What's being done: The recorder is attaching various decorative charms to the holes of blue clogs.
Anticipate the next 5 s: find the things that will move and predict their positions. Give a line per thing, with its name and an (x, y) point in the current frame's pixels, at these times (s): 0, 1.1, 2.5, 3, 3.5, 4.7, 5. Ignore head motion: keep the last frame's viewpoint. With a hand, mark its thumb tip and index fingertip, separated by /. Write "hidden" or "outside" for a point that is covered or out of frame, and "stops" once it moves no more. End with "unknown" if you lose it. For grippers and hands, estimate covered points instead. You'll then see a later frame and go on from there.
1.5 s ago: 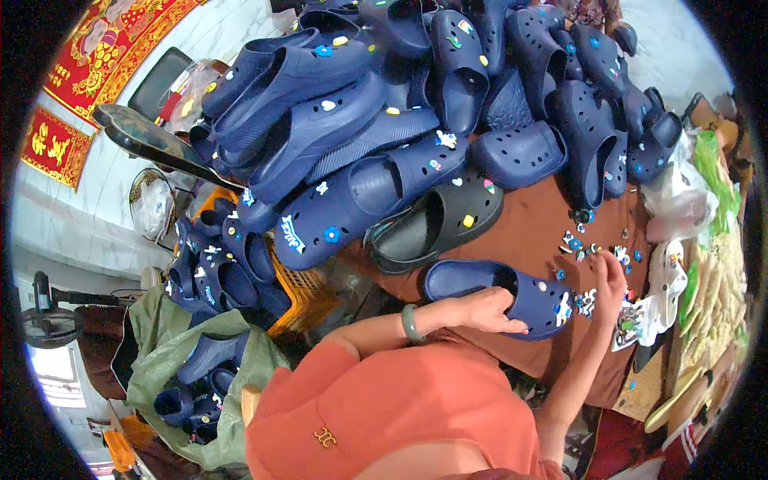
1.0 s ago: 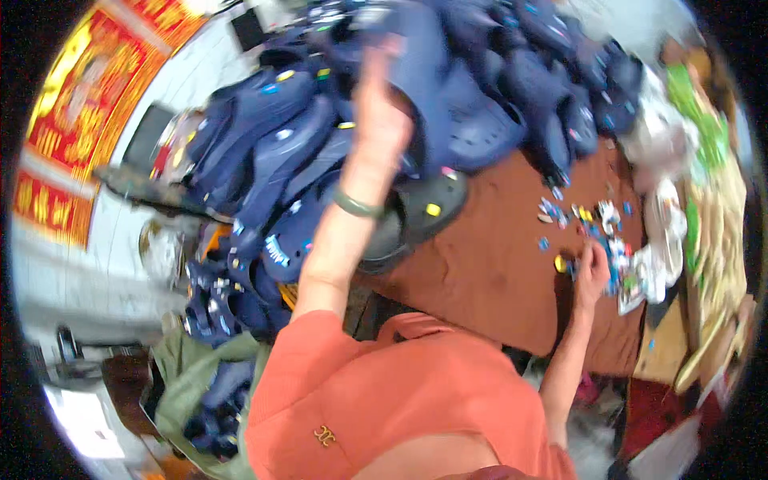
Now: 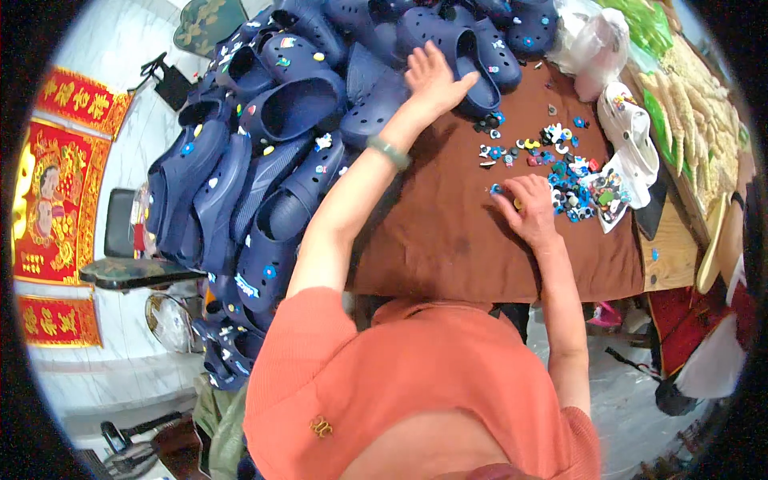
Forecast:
navy blue clog: (456, 58) (475, 209) (445, 238) stops
white and blue cartoon charm: hidden hidden hidden hidden hidden (547, 177) (522, 185)
left hand: (477, 78)/(424, 42) (438, 195)/(457, 170) (456, 266)/(447, 262) (469, 254)/(471, 240) stops
right hand: (500, 200)/(504, 184) (537, 190)/(538, 174) (548, 218)/(555, 211) (541, 208)/(540, 194) (543, 217)/(550, 204) (550, 177)/(549, 172) (524, 189)/(524, 185)

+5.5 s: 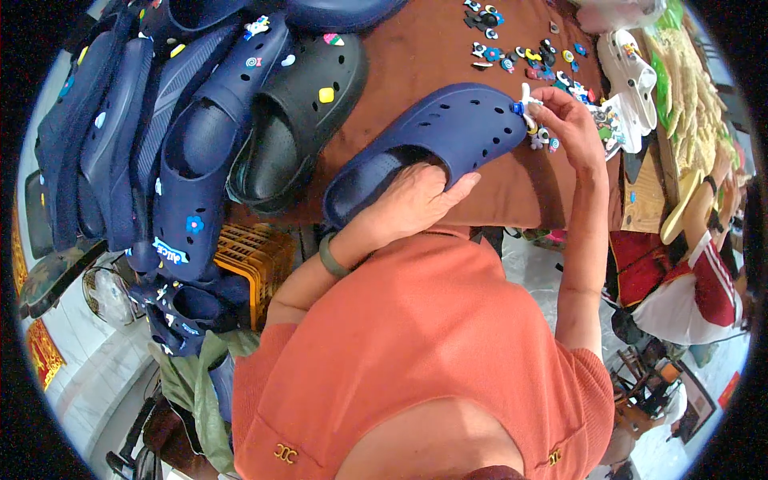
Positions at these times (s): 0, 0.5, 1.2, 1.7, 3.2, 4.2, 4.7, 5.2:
white and blue cartoon charm: (524, 103) (496, 110) (486, 113) (492, 114) (496, 109) stops
round yellow charm: (530, 127) (530, 127) (530, 127) (530, 127) (526, 123) (489, 156) stops
left hand: (474, 178)/(465, 162) (475, 178)/(465, 164) (470, 171)/(453, 168) (465, 175)/(448, 176) (464, 174)/(452, 172) (467, 184)/(462, 164) (465, 187)/(461, 165) (470, 182)/(460, 173)
right hand: (532, 105)/(529, 99) (500, 114)/(497, 92) (485, 111)/(481, 86) (500, 118)/(495, 105) (530, 132)/(529, 119) (493, 163)/(497, 147) (497, 157)/(501, 146) (485, 157)/(492, 153)

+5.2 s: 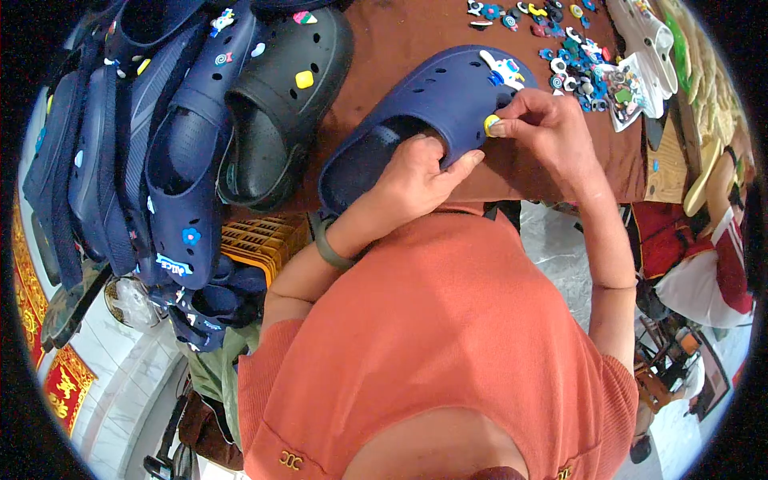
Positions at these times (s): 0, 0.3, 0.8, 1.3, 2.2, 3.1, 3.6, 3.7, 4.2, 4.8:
navy blue clog: (422, 118) (429, 115) (427, 117) (412, 101) (436, 118) (441, 119) (438, 120) (439, 120) (431, 123) (413, 128)
white and blue cartoon charm: (504, 71) (504, 70) (502, 71) (472, 40) (507, 76) (512, 80) (512, 82) (513, 81) (518, 83) hidden
round yellow charm: (492, 124) (492, 124) (488, 123) (466, 86) (493, 123) (491, 122) (496, 124) (497, 123) (504, 129) hidden
dark crescent charm: hidden hidden hidden hidden hidden hidden (561, 94) (563, 96) (579, 101) (442, 86)
left hand: (479, 157)/(468, 147) (479, 155)/(477, 126) (476, 160)/(479, 123) (462, 126)/(460, 110) (475, 165)/(466, 136) (481, 165)/(476, 134) (477, 171)/(474, 127) (480, 171)/(476, 128) (484, 169)/(483, 132) (490, 170)/(470, 155)
right hand: (494, 127)/(501, 122) (496, 127)/(498, 118) (500, 137)/(501, 115) (489, 105)/(475, 80) (498, 132)/(504, 116) (497, 137)/(506, 120) (558, 106)/(561, 88) (559, 105)/(567, 90) (579, 105)/(586, 96) (465, 89)/(456, 77)

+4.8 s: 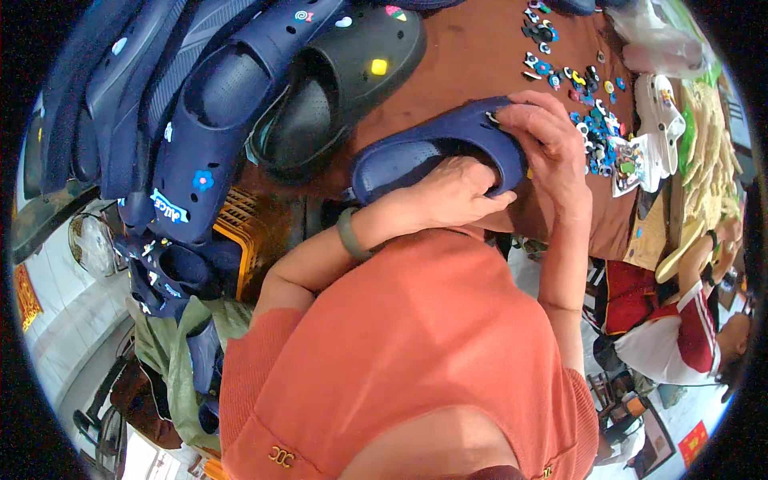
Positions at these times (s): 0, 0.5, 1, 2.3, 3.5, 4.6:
navy blue clog: (450, 146) (448, 140) (449, 141) (445, 153) (463, 114) (467, 113)
white and blue cartoon charm: hidden hidden (555, 135) hidden (514, 82) (521, 88)
dark crescent charm: (493, 118) (485, 120) hidden (494, 136) (452, 76) (457, 78)
left hand: (509, 201)/(491, 185) (507, 203)/(497, 186) (506, 200)/(495, 184) (494, 170)/(496, 165) (444, 90)/(452, 90) (452, 95)/(465, 103)
right hand: (511, 126)/(509, 114) (491, 150)/(486, 127) (489, 150)/(485, 137) (524, 156)/(502, 142) (347, 237)/(317, 254) (328, 260)/(300, 270)

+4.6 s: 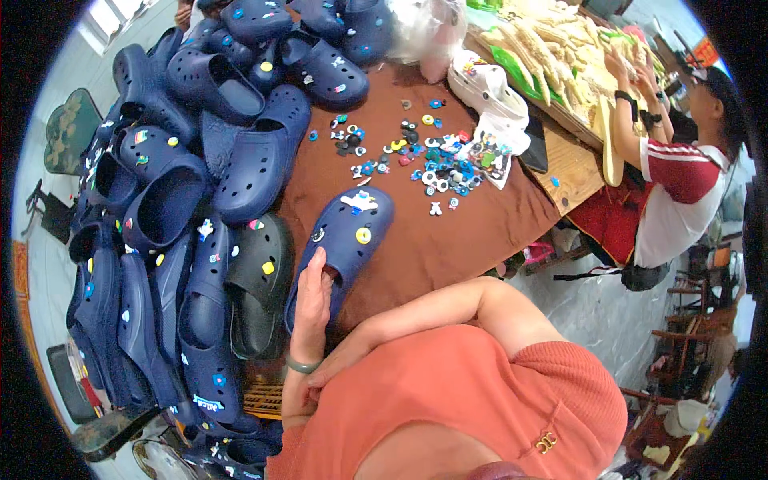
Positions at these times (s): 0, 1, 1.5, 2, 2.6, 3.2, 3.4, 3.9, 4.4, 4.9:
navy blue clog: (340, 250) (339, 254) (339, 253) (340, 252) (338, 253) (340, 253) (340, 253) (341, 252) (343, 252) (267, 183)
white and blue cartoon charm: (359, 203) (363, 200) (365, 200) (365, 199) (363, 200) (364, 199) (364, 199) (366, 198) (365, 194) (224, 104)
round yellow charm: (362, 235) (370, 231) (371, 232) (370, 232) (370, 231) (370, 230) (371, 230) (373, 230) (375, 224) (241, 134)
left hand: (319, 250)/(338, 242) (326, 245)/(349, 241) (327, 246)/(350, 241) (329, 245)/(351, 240) (327, 246)/(351, 242) (328, 244)/(353, 241) (327, 243)/(352, 241) (331, 249)/(354, 253) (323, 260)/(309, 253) (239, 221)/(247, 198)
right hand: (313, 389)/(307, 405) (321, 385)/(317, 402) (323, 382)/(315, 394) (323, 382)/(318, 396) (324, 384)/(320, 400) (323, 383)/(322, 399) (321, 383)/(323, 397) (369, 352)/(349, 342) (459, 230)/(445, 234) (452, 234)/(446, 234)

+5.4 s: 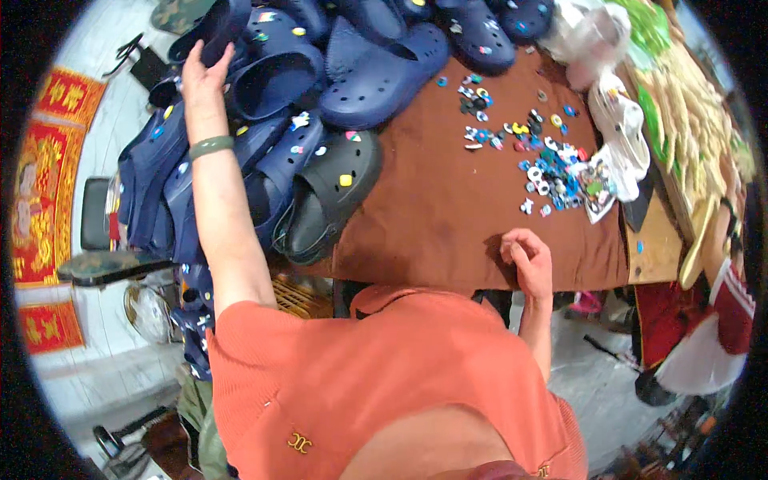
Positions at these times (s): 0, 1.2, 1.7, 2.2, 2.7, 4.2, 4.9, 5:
navy blue clog: (216, 30) (234, 46) stops
clear plastic bag of charms: (599, 188) (599, 188) (599, 188) (599, 188) (599, 188) (583, 113) stops
left hand: (195, 44)/(206, 40) (486, 90)/(481, 77) (547, 83)/(530, 65) (534, 61)/(531, 55) (569, 163)/(573, 159) (529, 197)/(545, 134) (503, 194)/(522, 117) (486, 186)/(496, 108)
right hand: (510, 244)/(506, 236) (492, 256)/(486, 249) (487, 269)/(487, 258) (490, 270)/(486, 260) (491, 263)/(488, 254) (608, 123)/(616, 114) (581, 180)/(586, 171) (579, 184)/(581, 175)

